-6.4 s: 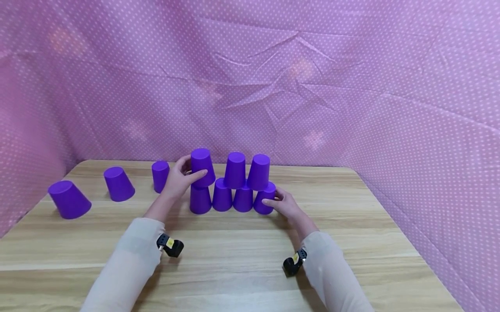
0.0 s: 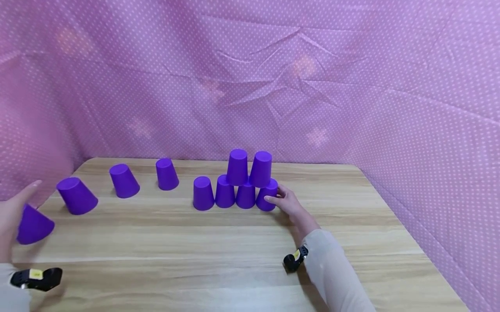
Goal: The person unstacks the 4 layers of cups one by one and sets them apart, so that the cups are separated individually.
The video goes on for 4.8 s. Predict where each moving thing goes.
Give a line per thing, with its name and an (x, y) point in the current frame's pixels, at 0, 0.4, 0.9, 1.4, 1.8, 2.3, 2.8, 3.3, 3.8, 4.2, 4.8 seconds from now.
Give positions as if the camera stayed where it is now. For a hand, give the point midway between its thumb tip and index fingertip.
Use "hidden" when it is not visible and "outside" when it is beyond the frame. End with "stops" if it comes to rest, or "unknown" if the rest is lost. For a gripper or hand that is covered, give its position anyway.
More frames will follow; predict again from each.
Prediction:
purple plastic cup: (237, 166) (237, 166) (237, 166) (237, 166) (237, 166) (237, 166) (237, 166) (238, 167) (237, 166) (231, 163) (215, 158)
left hand: (17, 183) (50, 168) (94, 161) (134, 153) (171, 150) (207, 151) (228, 156) (234, 159) (234, 160) (228, 156) (210, 152)

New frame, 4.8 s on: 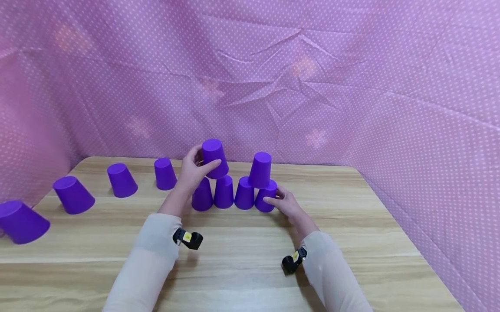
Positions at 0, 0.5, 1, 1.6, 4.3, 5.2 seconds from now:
purple plastic cup: (215, 159) (187, 159) (154, 169) (109, 181) (67, 223) (66, 224)
left hand: (210, 153) (182, 153) (150, 162) (104, 179) (56, 211) (64, 180)

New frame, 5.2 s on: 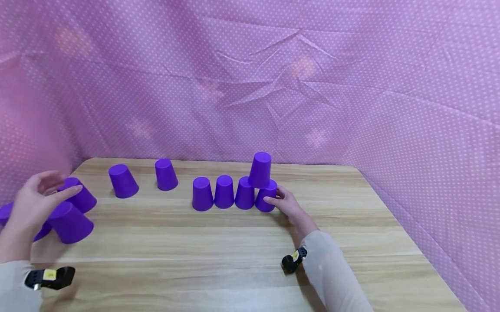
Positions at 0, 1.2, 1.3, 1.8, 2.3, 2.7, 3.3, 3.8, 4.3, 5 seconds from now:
purple plastic cup: (260, 170) (260, 170) (260, 170) (260, 170) (260, 170) (260, 170) (260, 170) (261, 170) (261, 170) (244, 164)
left hand: (67, 180) (141, 165) (147, 163) (180, 159) (204, 158) (223, 162) (253, 164) (257, 164) (257, 164) (239, 159)

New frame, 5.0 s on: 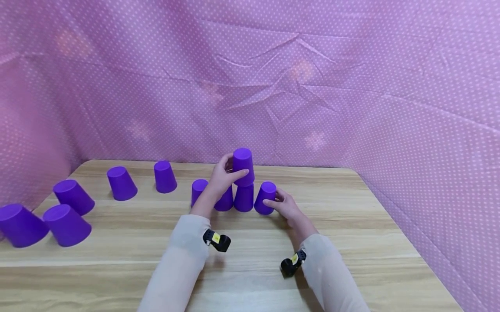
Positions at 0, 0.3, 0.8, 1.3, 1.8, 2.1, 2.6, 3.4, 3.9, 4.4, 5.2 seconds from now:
purple plastic cup: (244, 166) (232, 165) (207, 166) (192, 170) (166, 175) (149, 180) (134, 190) (125, 204) stops
left hand: (239, 162) (227, 159) (202, 161) (186, 166) (161, 170) (145, 175) (125, 184) (117, 196) (120, 199) (119, 198) (121, 180)

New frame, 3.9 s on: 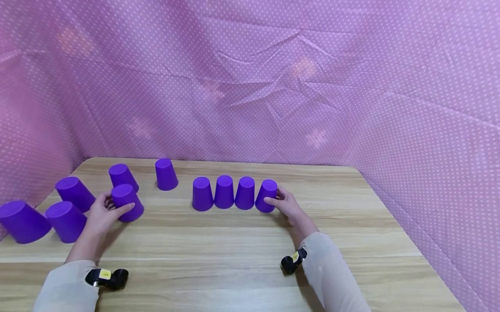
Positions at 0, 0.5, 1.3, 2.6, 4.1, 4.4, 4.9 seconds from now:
purple plastic cup: (202, 194) (202, 194) (202, 194) (202, 194) (201, 193) (197, 193) (191, 191)
left hand: (121, 196) (120, 194) (122, 177) (189, 178) (198, 185) (194, 184) (187, 183)

